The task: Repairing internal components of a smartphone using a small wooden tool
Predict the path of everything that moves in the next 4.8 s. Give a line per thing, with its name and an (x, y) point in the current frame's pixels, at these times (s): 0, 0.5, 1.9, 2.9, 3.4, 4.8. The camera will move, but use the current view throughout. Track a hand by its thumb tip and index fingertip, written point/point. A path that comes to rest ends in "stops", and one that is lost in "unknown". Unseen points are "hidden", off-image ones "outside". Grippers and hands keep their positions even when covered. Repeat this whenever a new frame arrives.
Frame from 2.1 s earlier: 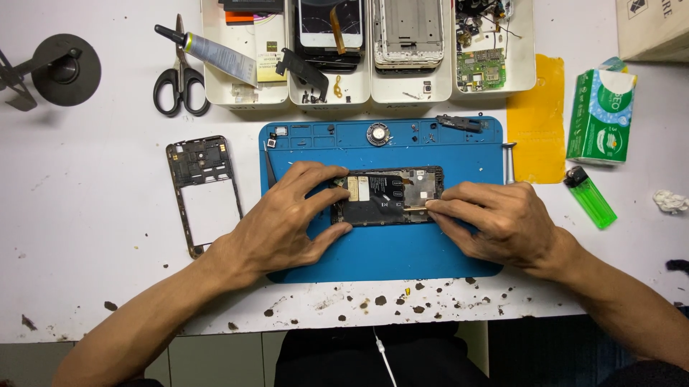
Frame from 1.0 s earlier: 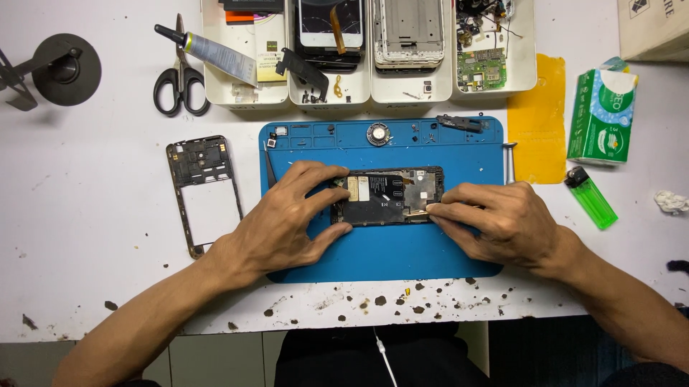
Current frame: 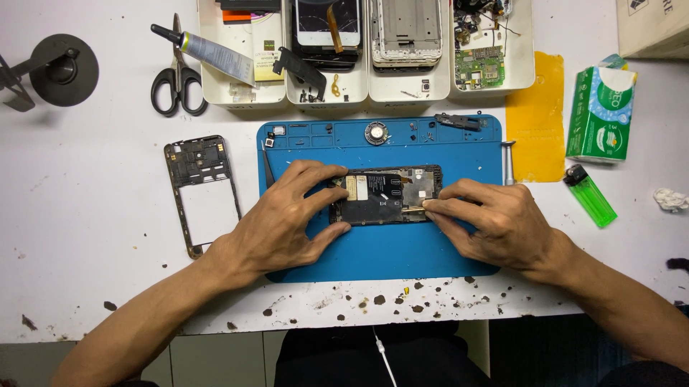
thin metal pry tool: (421, 209) (420, 206) (416, 201) (410, 198) (407, 196) (418, 206)
right hand: (433, 208)/(429, 209) (431, 206)/(426, 205) (427, 201)/(422, 201) (421, 196)/(414, 197) (424, 198)/(414, 196) (437, 206)/(425, 207)

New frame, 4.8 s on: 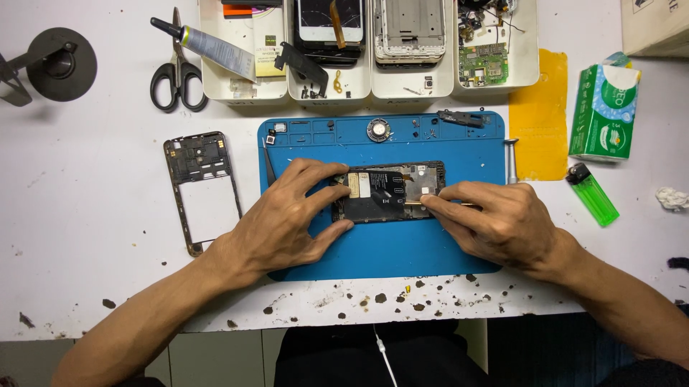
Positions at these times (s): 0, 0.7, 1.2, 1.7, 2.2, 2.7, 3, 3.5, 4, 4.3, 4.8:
right hand: (439, 204)/(427, 205) (439, 207)/(430, 208) (442, 208)/(432, 210) (459, 197)/(428, 196) (447, 194)/(424, 190) (450, 188)/(422, 192) (448, 191)/(422, 194) stops

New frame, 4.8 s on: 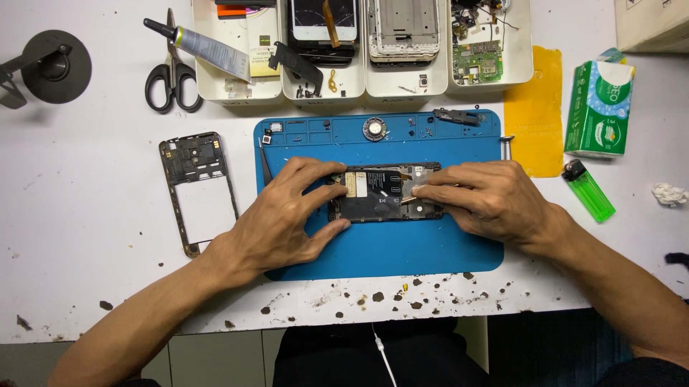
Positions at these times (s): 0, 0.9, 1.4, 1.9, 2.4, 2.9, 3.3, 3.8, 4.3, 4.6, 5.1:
right hand: (447, 192)/(419, 190) (431, 191)/(417, 190) (428, 190)/(415, 188) (425, 191)/(415, 188) (426, 190)/(412, 186) (424, 192)/(411, 184) (418, 193)/(413, 188) (418, 195)/(415, 189) (406, 224)/(417, 194) stops

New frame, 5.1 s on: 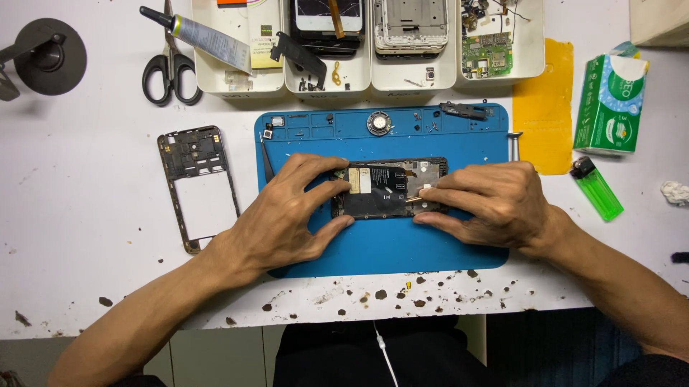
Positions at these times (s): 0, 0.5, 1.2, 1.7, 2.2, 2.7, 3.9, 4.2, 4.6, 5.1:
thin metal pry tool: (419, 198) (419, 199) (420, 201) (420, 202) (421, 211) (443, 194) (412, 194) stops
left hand: (352, 220)/(347, 183) (353, 220)/(348, 184) (352, 220)/(347, 184) (352, 219)/(347, 184) (352, 221)/(349, 183) (364, 197)/(388, 165) (369, 179)/(372, 181) (374, 181)/(390, 162) (376, 184)/(385, 166) (372, 199)/(379, 162)
right hand: (411, 219)/(425, 197) (411, 220)/(427, 199) (413, 221)/(427, 199) (420, 207)/(428, 197) (423, 213)/(434, 200) (451, 197)/(461, 184) (426, 188)/(417, 186) (420, 190)/(418, 189) (422, 190)/(417, 191) (418, 196)/(421, 187)

